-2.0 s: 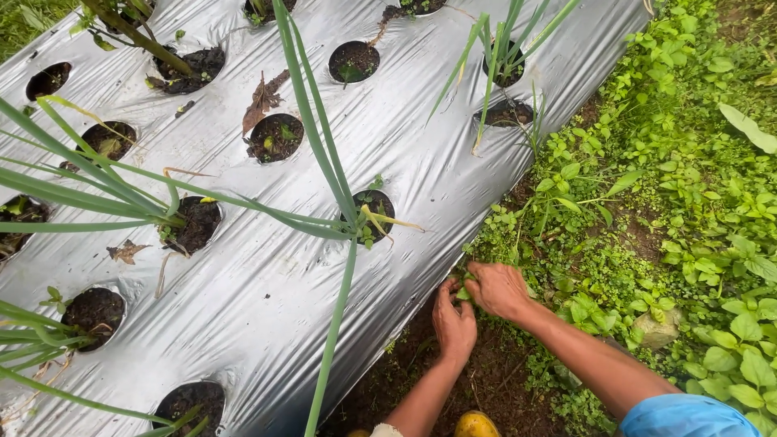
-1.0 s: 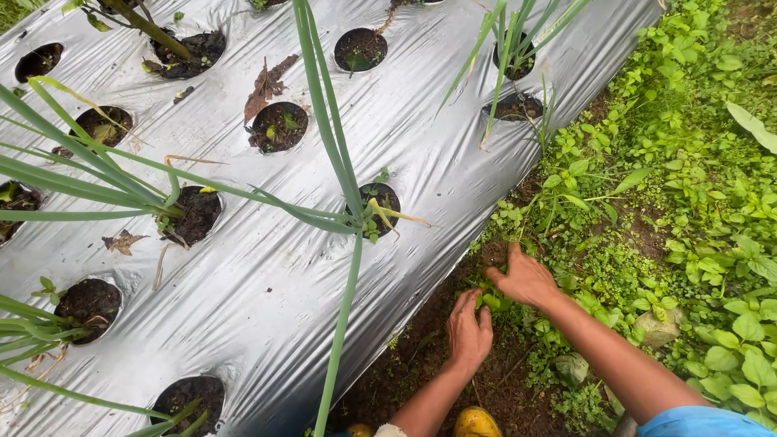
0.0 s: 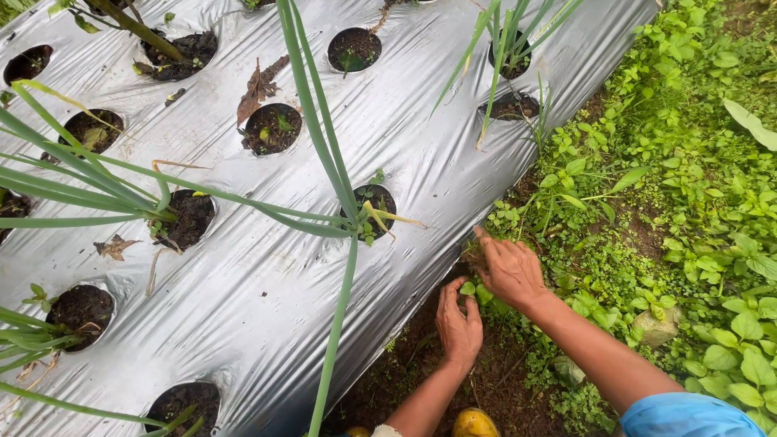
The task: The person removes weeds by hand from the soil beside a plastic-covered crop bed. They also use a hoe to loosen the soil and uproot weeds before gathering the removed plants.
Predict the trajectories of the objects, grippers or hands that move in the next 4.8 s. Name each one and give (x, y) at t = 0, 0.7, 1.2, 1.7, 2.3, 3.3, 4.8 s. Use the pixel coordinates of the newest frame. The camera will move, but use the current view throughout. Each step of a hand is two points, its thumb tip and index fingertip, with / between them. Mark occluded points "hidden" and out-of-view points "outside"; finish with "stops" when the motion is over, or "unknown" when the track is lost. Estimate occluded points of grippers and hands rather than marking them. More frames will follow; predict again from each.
clump of small green weeds: (478, 289) (478, 289) (481, 276) (491, 292) (490, 283) (483, 291) (508, 267)
left hand: (468, 299)/(466, 281) (472, 296)/(470, 276) (474, 296)/(471, 276) (471, 296)/(468, 273) (481, 301)/(477, 283) (484, 310)/(473, 293) (473, 319)/(456, 293)
right hand: (477, 263)/(484, 239) (487, 266)/(499, 225) (492, 263)/(490, 269) (496, 254)/(506, 223) (503, 282)/(505, 279) (494, 271)/(497, 253) (515, 283)/(518, 289)

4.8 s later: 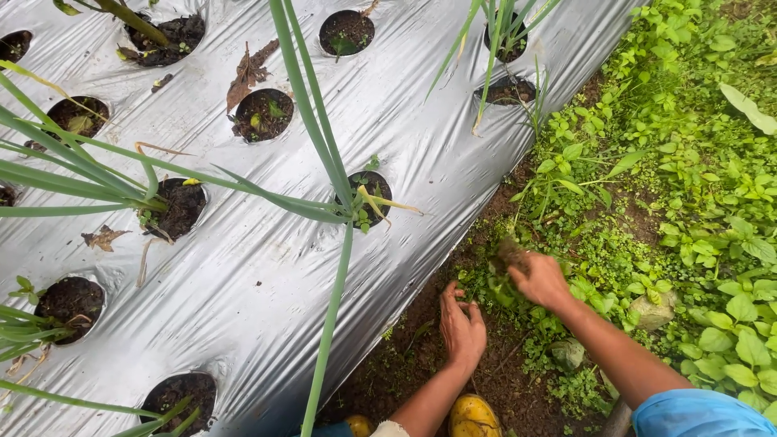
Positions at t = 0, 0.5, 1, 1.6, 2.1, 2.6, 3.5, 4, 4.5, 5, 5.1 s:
clump of small green weeds: (506, 255) (481, 271) (499, 246) (500, 270) (490, 270) (477, 270) (478, 266) (496, 261) (522, 257) (505, 263) (509, 268)
left hand: (472, 307)/(454, 282) (469, 306)/(456, 282) (484, 303)/(471, 276) (477, 303)/(467, 279) (471, 299)/(460, 279) (466, 304)/(457, 266) (476, 312)/(478, 288) (481, 298)/(474, 273) (486, 304)/(479, 283) stops
right hand: (514, 271)/(517, 277) (481, 279)/(490, 288) (504, 257)/(515, 222) (510, 289)/(506, 272) (496, 267)/(490, 274) (480, 280)/(486, 258) (473, 275)/(487, 264) (508, 253)/(509, 230) (521, 283)/(532, 252) (509, 285)/(515, 274) (511, 297)/(517, 286)

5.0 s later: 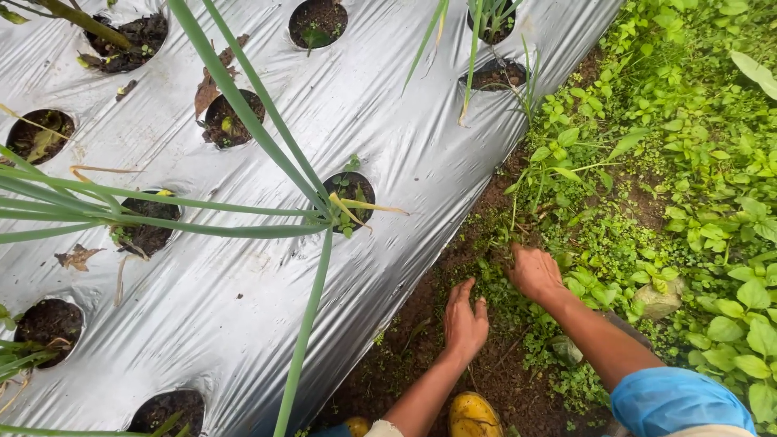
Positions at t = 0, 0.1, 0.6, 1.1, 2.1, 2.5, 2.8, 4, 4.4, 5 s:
clump of small green weeds: (500, 257) (505, 262) (517, 253) (514, 250) (472, 276) (476, 274) (476, 274) (476, 274) hidden hidden
left hand: (481, 302)/(474, 281) (480, 302)/(474, 281) (473, 298)/(470, 278) (473, 303)/(468, 283) (458, 307)/(450, 284) (456, 313)/(444, 291) (453, 315)/(437, 289) (462, 326)/(445, 303) (459, 326)/(448, 307) (456, 332)/(445, 314)
right hand: (507, 277)/(514, 265) (510, 290)/(516, 278) (511, 291)/(503, 266) (527, 260)/(533, 254) (489, 324)/(472, 289) (504, 312)/(480, 292) (490, 315)/(458, 299) (495, 291)/(511, 234) (461, 292)/(464, 275) (438, 302)/(461, 292)

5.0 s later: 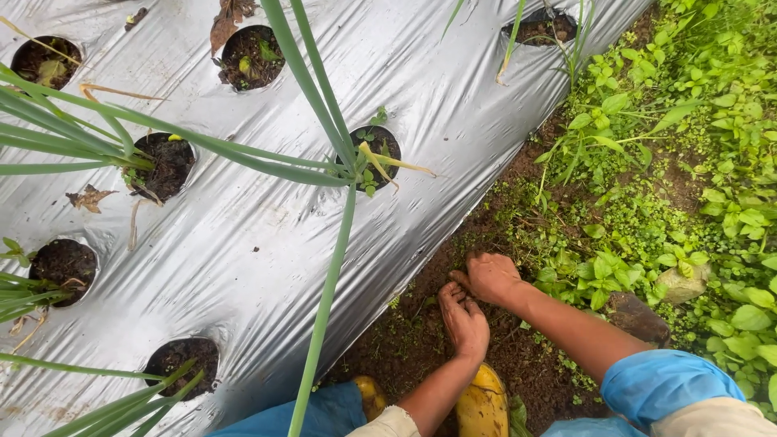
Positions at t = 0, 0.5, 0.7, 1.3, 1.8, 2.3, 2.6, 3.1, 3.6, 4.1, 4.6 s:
clump of small green weeds: hidden hidden hidden hidden (521, 219) (503, 242) (524, 220) (494, 256) (524, 230) (489, 256) (493, 260)
left hand: (467, 304)/(457, 285) (465, 307)/(452, 290) (465, 307)/(451, 292) (463, 309)/(451, 296) (487, 309)/(474, 291) (490, 312)/(478, 295) (493, 309)/(481, 292) (489, 298)/(480, 283) (491, 285)/(481, 269) (492, 278)/(472, 282) (495, 282)/(474, 279)
right hand: (451, 274)/(475, 265) (469, 282)/(491, 280) (494, 280)/(493, 284) (467, 289)/(480, 293) (527, 235)/(528, 233) (508, 266)/(506, 262) (522, 245)/(526, 223) (495, 287)/(490, 271) (513, 257)/(557, 210) (482, 282)/(502, 267) (510, 248)/(520, 237)

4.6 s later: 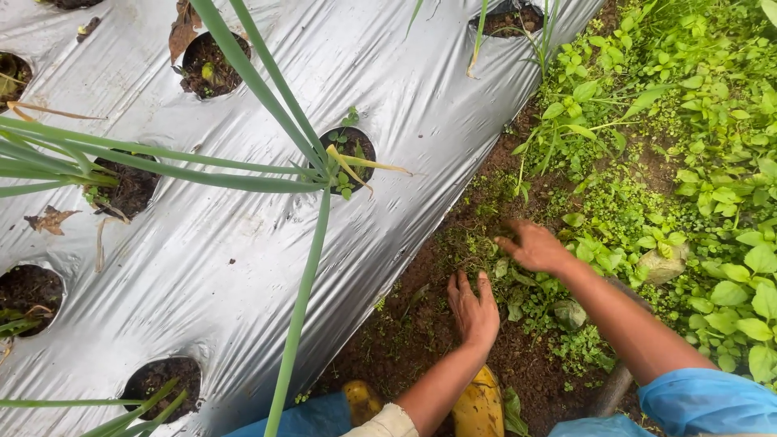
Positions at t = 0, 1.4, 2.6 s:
left hand: (481, 273)/(461, 271) (339, 194)/(318, 181) (317, 193)/(298, 173)
right hand: (494, 238)/(503, 227) (345, 161)/(346, 157) (332, 168)/(338, 156)

